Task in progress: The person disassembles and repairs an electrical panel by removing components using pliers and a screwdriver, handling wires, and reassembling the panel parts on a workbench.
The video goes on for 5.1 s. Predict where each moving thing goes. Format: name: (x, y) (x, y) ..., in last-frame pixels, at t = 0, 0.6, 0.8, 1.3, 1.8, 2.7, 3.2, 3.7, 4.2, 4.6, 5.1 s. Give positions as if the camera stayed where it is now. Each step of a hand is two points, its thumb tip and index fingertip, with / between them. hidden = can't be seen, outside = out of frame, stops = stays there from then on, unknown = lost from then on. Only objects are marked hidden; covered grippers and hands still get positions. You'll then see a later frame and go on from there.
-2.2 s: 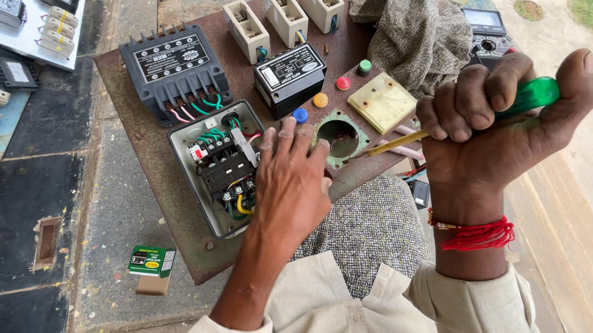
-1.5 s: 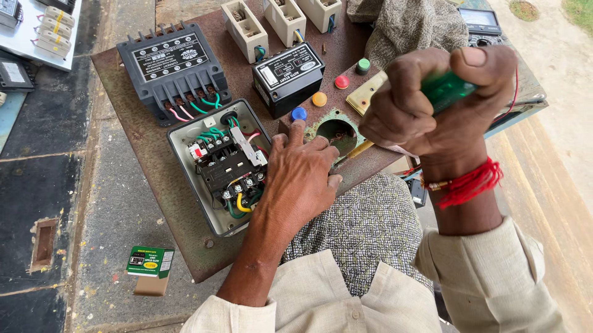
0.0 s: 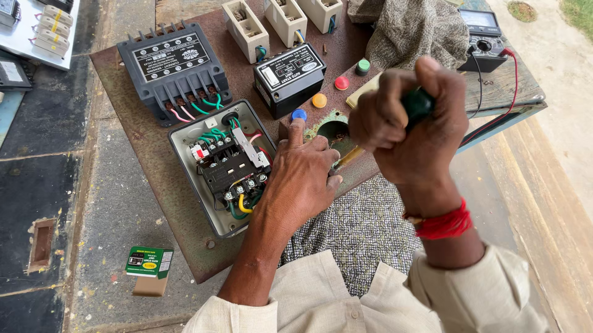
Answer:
green-handled screwdriver: (414, 107) (406, 121) (392, 118) (394, 109) (400, 115) (410, 89) (484, 87) (433, 72) (343, 60) (363, 68) (392, 83)
left hand: (339, 182)/(331, 157) (338, 179)/(333, 154) (338, 180)/(332, 154) (337, 179)/(332, 157) (337, 175)/(334, 151) (341, 177)/(314, 125) (337, 176)/(313, 139) (340, 180)/(318, 151) (339, 180)/(317, 152) (337, 181)/(317, 156) (338, 182)/(320, 158)
right hand: (438, 57)/(406, 121) (437, 56)/(395, 130) (442, 88)/(386, 118) (452, 73)/(384, 127) (465, 61)/(392, 140) (464, 49)/(408, 112) (569, 64)/(469, 90) (510, 50)/(430, 98) (353, 2)/(338, 74) (407, 31)/(365, 67) (431, 39)/(391, 84)

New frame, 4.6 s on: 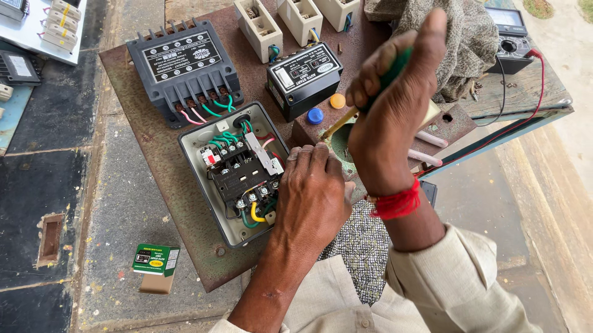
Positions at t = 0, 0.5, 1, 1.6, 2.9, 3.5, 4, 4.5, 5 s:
green-handled screwdriver: (389, 74) (418, 90) (421, 117) (424, 151) (485, 38) (466, 40) (425, 26) (338, 147) (410, 37)
left hand: (352, 187)/(333, 162) (353, 189)/(335, 163) (348, 186)/(343, 164) (354, 187)/(336, 162) (358, 190)/(339, 168) (359, 184)/(339, 155) (358, 185)/(338, 151) (356, 179)/(345, 144) (360, 185)/(340, 162)
right hand: (442, 37)/(390, 72) (465, 45)/(417, 91) (299, 23)/(311, 77) (487, 126)/(423, 150) outside/(479, 56) outside/(456, 51) outside/(417, 23) (323, 124)/(331, 135) outside/(422, 2)

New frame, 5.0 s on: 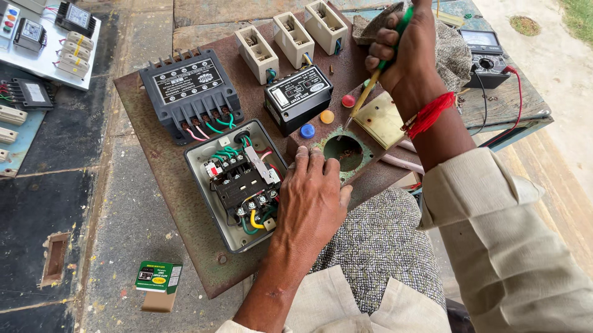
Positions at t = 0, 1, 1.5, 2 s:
green-handled screwdriver: (389, 54) (400, 71) (375, 34) (473, 66)
right hand: outside/(397, 23) (376, 58)/(385, 84) (341, 20)/(355, 55) (502, 24)/(476, 67)

